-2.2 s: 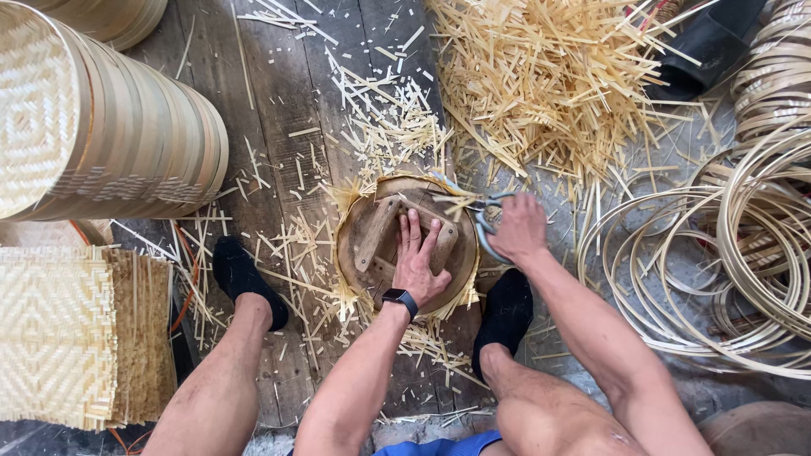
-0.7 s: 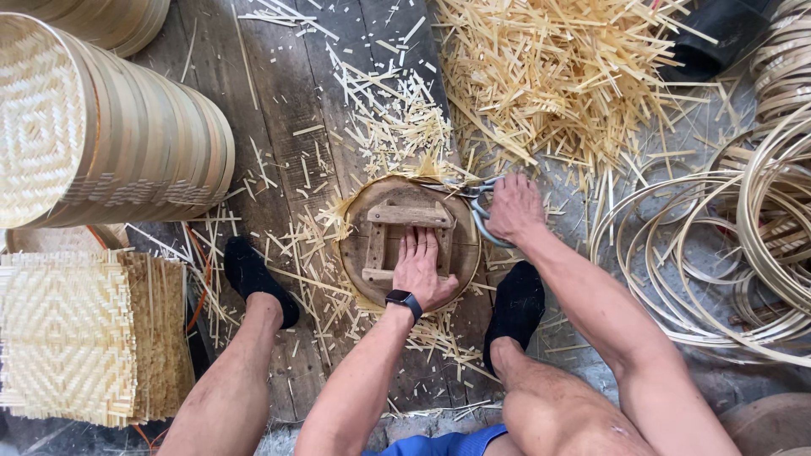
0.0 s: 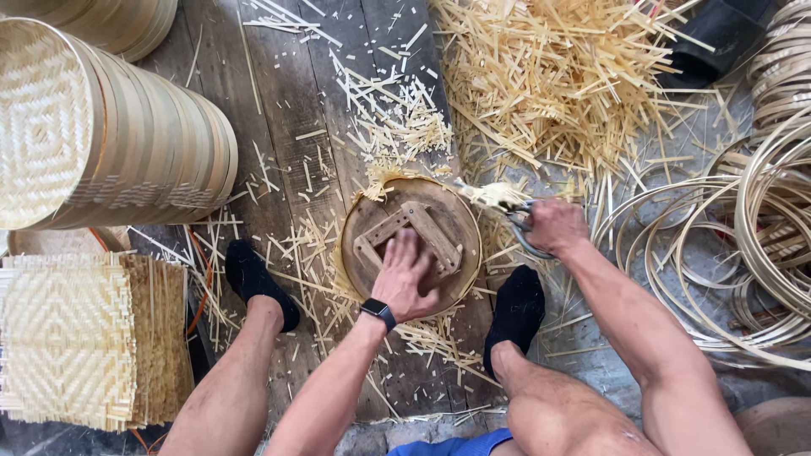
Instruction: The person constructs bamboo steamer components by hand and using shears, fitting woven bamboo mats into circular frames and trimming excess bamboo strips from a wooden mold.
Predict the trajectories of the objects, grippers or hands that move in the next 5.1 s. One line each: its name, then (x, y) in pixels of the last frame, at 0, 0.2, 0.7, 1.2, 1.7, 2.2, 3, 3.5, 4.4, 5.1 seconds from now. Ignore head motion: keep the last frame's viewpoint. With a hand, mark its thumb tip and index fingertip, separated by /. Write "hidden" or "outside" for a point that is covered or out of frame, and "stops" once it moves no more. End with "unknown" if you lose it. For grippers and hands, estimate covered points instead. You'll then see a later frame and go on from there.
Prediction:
large metal shears: (512, 212) (503, 217) (498, 215) (497, 213) (489, 212) (486, 209) (499, 213) (497, 215) (547, 170) (545, 174)
left hand: (434, 293)/(427, 242) (459, 244)/(395, 220) (453, 275)/(417, 222) (443, 292)/(429, 231) (426, 298)/(438, 248) (457, 259)/(407, 231) (437, 294)/(422, 240) (415, 306)/(427, 252) (426, 251)/(427, 247) (450, 191)/(440, 187)
right hand: (525, 222)/(538, 220) (501, 234)/(532, 214) (507, 230)/(532, 224) (500, 226)/(524, 209) (494, 222)/(520, 203) (495, 227)/(518, 204) (519, 215)/(526, 217) (514, 213)/(526, 219) (546, 203)/(578, 183) (477, 244)/(483, 245)

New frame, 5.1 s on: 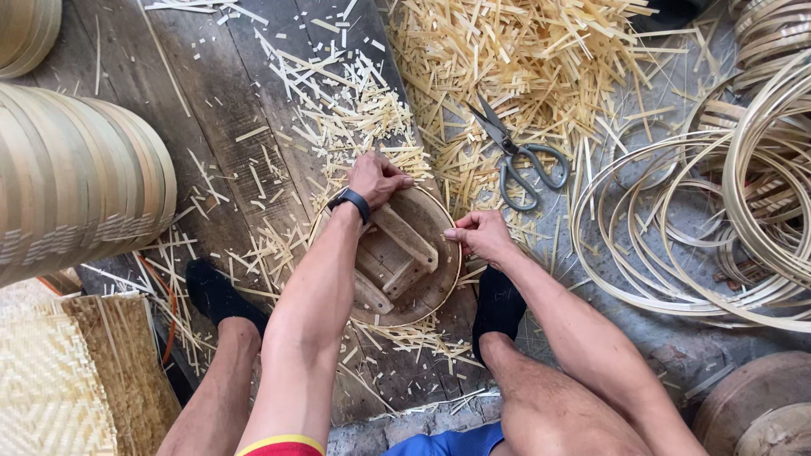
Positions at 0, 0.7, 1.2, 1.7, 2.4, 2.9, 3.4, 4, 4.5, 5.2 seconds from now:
round wooden mold with handle: (388, 253) (378, 255) (379, 250) (372, 216) (365, 226) (409, 234) (460, 312) (435, 278) (420, 274) (362, 249)
round woven bamboo tray: (387, 255) (378, 258) (377, 254) (370, 221) (363, 238) (373, 221) (329, 230) (142, 37) stops
square woven bamboo mat: (44, 386) (44, 386) (44, 386) (44, 386) (44, 386) (44, 386) (44, 386) (44, 386) (43, 410) outside
left hand: (411, 180)/(400, 175) (316, 224)/(312, 223) (319, 278)/(323, 282) (362, 276)/(361, 276) (353, 277)/(351, 278) (347, 282)/(325, 238) (342, 282)/(350, 274) (318, 269)/(305, 237) (173, 367)/(145, 376) outside
right hand: (448, 232)/(455, 231) (448, 253)/(456, 246) (448, 252)/(455, 244) (448, 231)/(454, 221) (424, 230)/(439, 206) (416, 220)/(415, 211) (499, 282)/(479, 282) (504, 239)/(465, 232) (515, 239)/(488, 224) (489, 236)/(479, 247)

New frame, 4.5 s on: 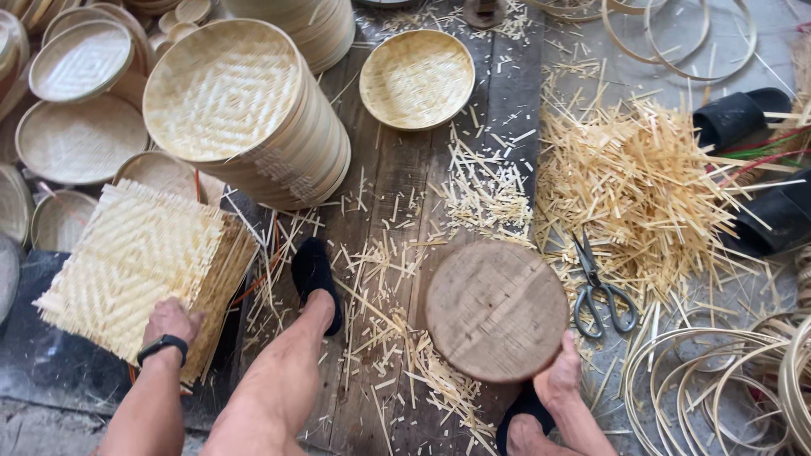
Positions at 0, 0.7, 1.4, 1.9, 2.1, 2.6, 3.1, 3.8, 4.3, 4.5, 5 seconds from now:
round wooden mold with handle: (497, 310) (452, 278) (452, 278) hidden hidden hidden hidden hidden hidden hidden hidden
square woven bamboo mat: (133, 266) (82, 269) outside (460, 280) (458, 281) (457, 274) (459, 275) (437, 269) (443, 258) (450, 262) (479, 263)
thin bamboo hoop: hidden hidden hidden hidden hidden hidden hidden hidden outside outside (550, 251)
left hand: (202, 310)/(173, 305) (110, 333)/(111, 341) (1, 306)/outside (432, 358)/(432, 351) (389, 284)/(373, 273) (388, 290)/(379, 287) (395, 289)/(388, 291) (383, 272)/(367, 261) (378, 264)/(343, 250) (379, 256)/(341, 242) (451, 162)/(478, 173)
right hand: (567, 328)/(542, 313) (528, 332)/(513, 341) (526, 317)/(514, 322) (519, 314)/(520, 307) (516, 315)/(518, 305) (455, 324)/(457, 286) (457, 329)/(458, 291) outside outside outside (659, 369)/(664, 323)

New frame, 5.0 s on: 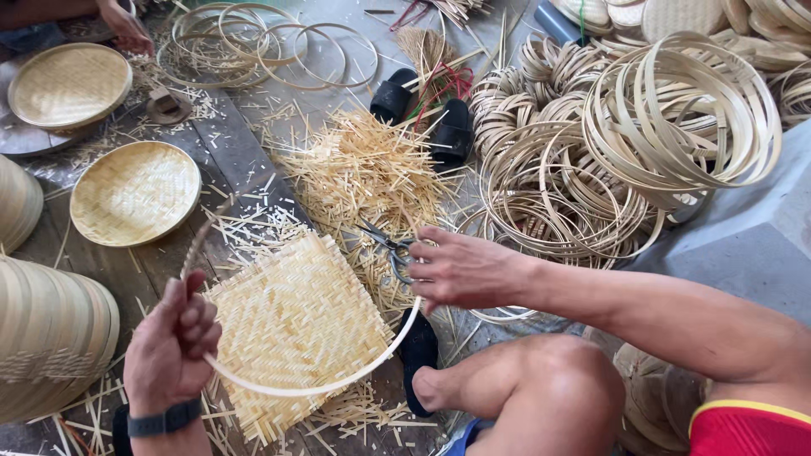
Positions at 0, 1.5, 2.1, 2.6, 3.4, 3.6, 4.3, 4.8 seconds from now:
thin bamboo hoop: (304, 291) (387, 364) (286, 261) (329, 328) (288, 314) (292, 326) (300, 346) (306, 346)
left hand: (175, 281)/(210, 273) (248, 299)/(288, 339) (174, 324)/(204, 340) (205, 320)/(219, 345) (174, 353)/(196, 352) (203, 368)/(202, 365) (239, 399)/(227, 394) (246, 399)/(237, 398)
right hand: (425, 313)/(405, 283) (280, 322)/(317, 301) (377, 192)/(367, 210) (378, 235)/(382, 260) (362, 266)/(361, 263) (356, 284)/(357, 272) (356, 310)/(357, 301) (360, 308)/(363, 300)

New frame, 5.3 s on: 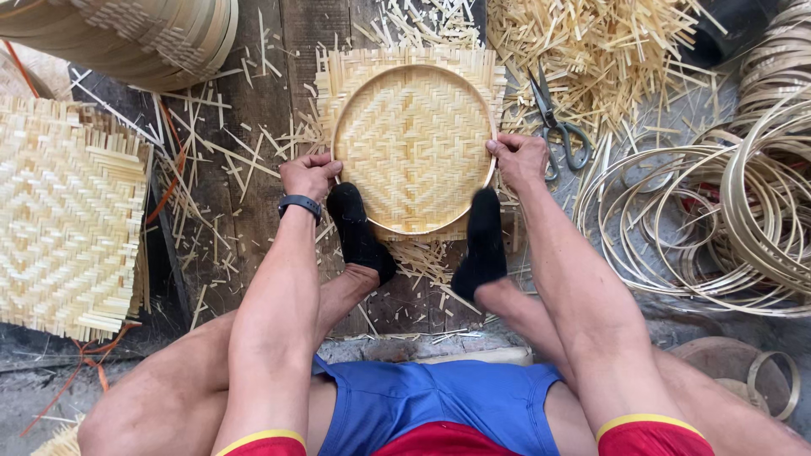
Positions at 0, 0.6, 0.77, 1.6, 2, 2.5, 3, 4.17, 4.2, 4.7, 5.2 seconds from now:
large metal shears: (551, 123) (551, 123) (551, 123) (551, 123) (551, 123) (551, 123) (551, 123) (551, 123) (551, 123) (551, 123) (525, 145)
square woven bamboo mat: (411, 143) (413, 137) (421, 139) (420, 134) (421, 145) (417, 156) (417, 154) (400, 159) (400, 153) (424, 140) (425, 153)
thin bamboo hoop: (413, 149) (417, 150) (425, 154) (419, 151) (418, 159) (414, 168) (414, 164) (395, 165) (395, 160) (417, 151) (416, 164)
left hand: (339, 164)/(332, 158) (388, 95)/(378, 69) (414, 79)/(413, 71) (413, 74)/(407, 84) (413, 78)/(401, 98) (378, 84)/(369, 109) (341, 106)/(344, 117) (295, 147)/(316, 149) (288, 141)/(311, 145) (313, 115)/(327, 125) (458, 156)/(404, 119)
right hand: (491, 145)/(498, 137) (384, 237)/(384, 184) (392, 233)/(388, 189) (427, 82)/(431, 69) (461, 80)/(463, 93) (470, 105)/(464, 136) (499, 97)/(486, 120) (486, 136)/(463, 151) (495, 131)/(469, 149) (511, 134)/(487, 136) (526, 189)/(545, 169)

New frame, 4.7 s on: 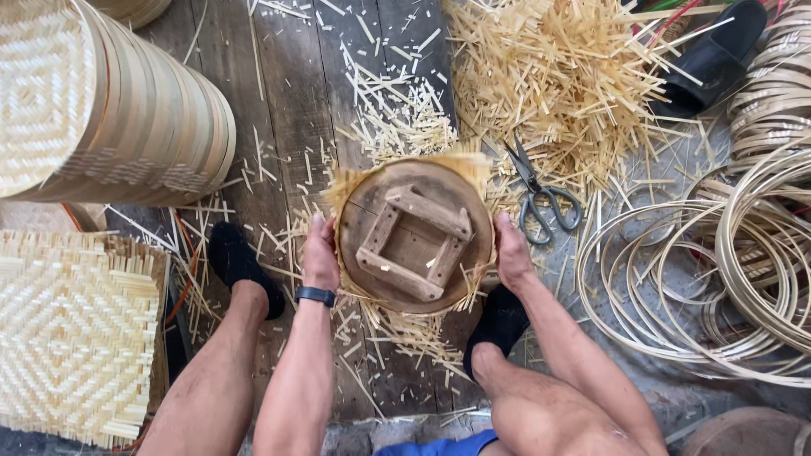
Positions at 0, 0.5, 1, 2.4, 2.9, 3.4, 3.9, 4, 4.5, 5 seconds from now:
large metal shears: (536, 190) (534, 205) (517, 236) (504, 221) (516, 215) (499, 216) (493, 216) stops
round wooden mold with handle: (414, 234) (415, 245) (410, 245) (412, 253) stops
square woven bamboo mat: (413, 232) (417, 243) (413, 248) (413, 257) (412, 256) (413, 254) (410, 254) stops
thin bamboo hoop: (414, 234) (415, 245) (410, 245) (412, 253) stops
left hand: (316, 216)/(334, 216) (455, 234)/(401, 206) (450, 263)/(428, 213) (450, 273)/(415, 231) (452, 280)/(420, 229) (442, 296)/(429, 239) (427, 307)/(432, 246) (426, 306)/(433, 247) (455, 261)/(406, 218) (451, 276)/(422, 221)
right hand: (503, 212)/(482, 212) (540, 249)/(558, 227) (512, 253)/(535, 236) (513, 231)/(533, 224) (517, 227)/(541, 224) (511, 227)/(530, 226) (514, 229)/(523, 227) (506, 226)/(523, 219) stops

